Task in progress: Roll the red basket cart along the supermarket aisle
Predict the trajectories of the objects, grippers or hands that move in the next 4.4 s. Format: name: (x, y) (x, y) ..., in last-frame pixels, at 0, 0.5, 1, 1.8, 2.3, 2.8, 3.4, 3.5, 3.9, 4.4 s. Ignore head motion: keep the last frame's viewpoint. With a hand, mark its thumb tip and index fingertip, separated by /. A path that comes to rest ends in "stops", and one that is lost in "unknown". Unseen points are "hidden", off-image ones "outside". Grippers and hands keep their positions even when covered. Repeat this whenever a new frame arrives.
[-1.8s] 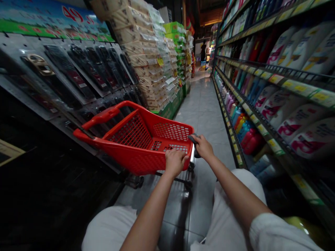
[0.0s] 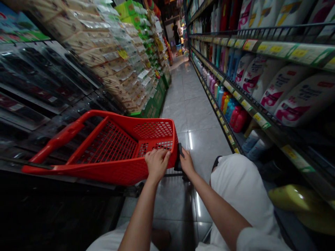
dark grey cleaning cloth: (179, 155) (180, 137) (179, 135) (177, 146) (177, 147) (175, 148) (175, 151) (175, 150) (173, 146) (170, 139)
left hand: (170, 151)/(170, 154) (171, 153)/(171, 156) (170, 153)/(171, 157) (170, 151)/(170, 154) (170, 147)/(170, 150) (170, 144)/(170, 146) (169, 140)/(170, 144) (169, 140)/(170, 143) (169, 142)/(170, 142) (150, 147)/(152, 147)
right hand: (180, 153)/(179, 145) (178, 137)/(178, 132) (178, 137)/(177, 132) (177, 145)/(177, 138) (176, 146)/(176, 136) (175, 147)/(176, 138) (176, 152)/(176, 142) unknown

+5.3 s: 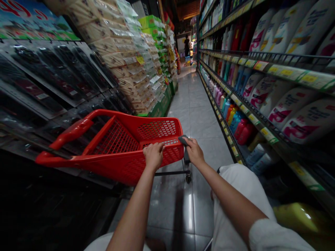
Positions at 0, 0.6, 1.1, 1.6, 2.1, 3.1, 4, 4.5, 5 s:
dark grey cleaning cloth: (184, 145) (190, 146) (189, 146) (189, 149) (189, 145) (188, 144) (187, 159) (184, 157) (184, 155)
left hand: (164, 147)/(164, 148) (170, 145)/(169, 145) (169, 146)/(169, 146) (169, 146)/(169, 146) (170, 145)/(170, 147) (168, 143)/(169, 147) (171, 141)/(170, 146) (171, 141)/(170, 145) (173, 140)/(171, 144)
right hand: (188, 147)/(182, 137) (192, 146)/(192, 137) (191, 147)/(190, 137) (191, 148)/(187, 140) (192, 150)/(187, 138) (190, 151)/(186, 139) (188, 154)/(186, 148) (185, 156)/(187, 148) (185, 155)/(187, 145)

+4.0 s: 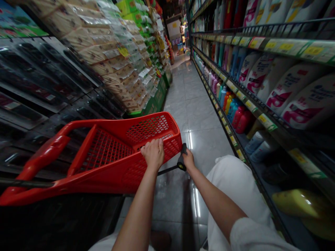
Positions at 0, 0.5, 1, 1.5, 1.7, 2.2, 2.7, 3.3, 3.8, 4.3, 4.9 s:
red plastic shopping cart: (115, 156) (115, 156) (116, 156) (113, 159) (113, 160) (113, 160) (110, 162) (112, 162) (111, 166) (109, 174) (108, 174)
dark grey cleaning cloth: (182, 155) (180, 154) (179, 151) (182, 141) (179, 141) (178, 140) (176, 141) (177, 132) (176, 130) (168, 134) (170, 144)
left hand: (160, 140)/(161, 145) (161, 140)/(162, 144) (163, 138)/(163, 143) (163, 139)/(163, 141) (163, 140)/(163, 141) (162, 140)/(163, 141) (162, 141)/(163, 139) (135, 156)/(136, 155) (141, 152)/(142, 155) (145, 152)/(146, 156) (148, 151)/(146, 156)
right hand: (183, 150)/(181, 144) (180, 153)/(182, 143) (179, 151)/(181, 141) (183, 143)/(185, 132) (179, 144)/(179, 133) (179, 146)/(174, 136) (178, 148)/(170, 138) (181, 140)/(174, 129) (179, 139)/(171, 129) (172, 142)/(163, 133) (170, 149)/(172, 136)

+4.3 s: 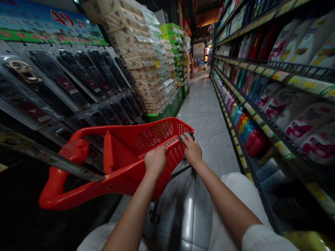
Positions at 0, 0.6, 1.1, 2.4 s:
dark grey cleaning cloth: (185, 138) (184, 148) (191, 139) (185, 146)
left hand: (164, 149)/(163, 153) (167, 149)/(163, 153) (169, 150)/(164, 154) (172, 147)/(167, 151)
right hand: (188, 147)/(181, 136) (183, 153)/(187, 141) (189, 145)/(196, 133) (184, 151)/(188, 141)

